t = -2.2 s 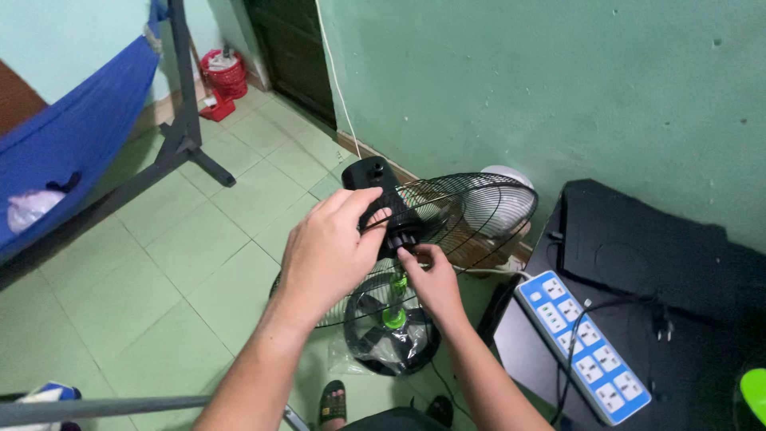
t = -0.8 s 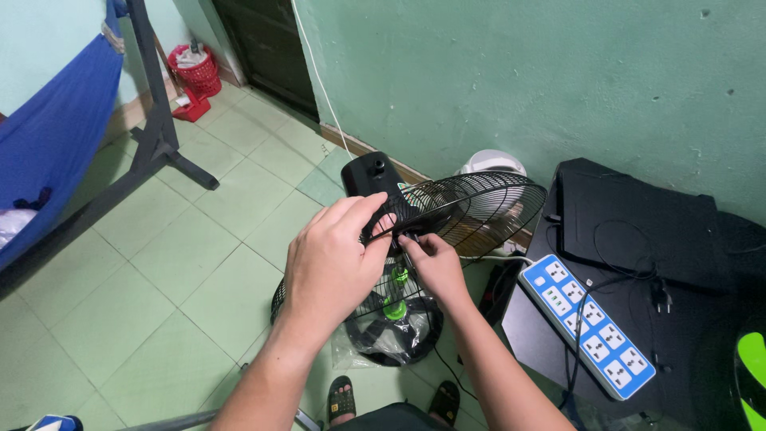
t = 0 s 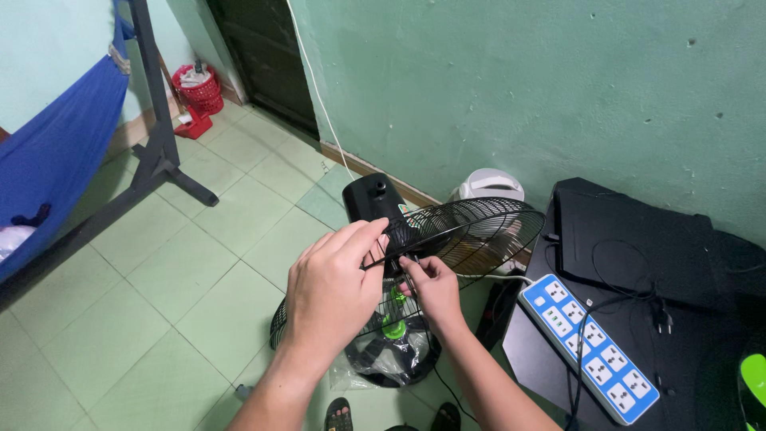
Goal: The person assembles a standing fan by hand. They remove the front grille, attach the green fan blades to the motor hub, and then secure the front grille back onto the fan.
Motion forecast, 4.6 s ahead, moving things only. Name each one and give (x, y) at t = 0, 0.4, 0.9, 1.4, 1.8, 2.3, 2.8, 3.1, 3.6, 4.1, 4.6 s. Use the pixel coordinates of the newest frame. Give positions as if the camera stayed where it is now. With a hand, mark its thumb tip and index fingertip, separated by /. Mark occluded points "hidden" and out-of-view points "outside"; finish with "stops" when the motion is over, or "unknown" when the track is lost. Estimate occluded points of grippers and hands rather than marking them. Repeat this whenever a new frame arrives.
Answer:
right hand: (404, 259)/(411, 271) (406, 259)/(410, 270) (417, 255)/(398, 277) (420, 254)/(401, 276) (416, 256)/(385, 277) (414, 255)/(380, 276) (415, 255)/(380, 273) (416, 256)/(387, 273) stops

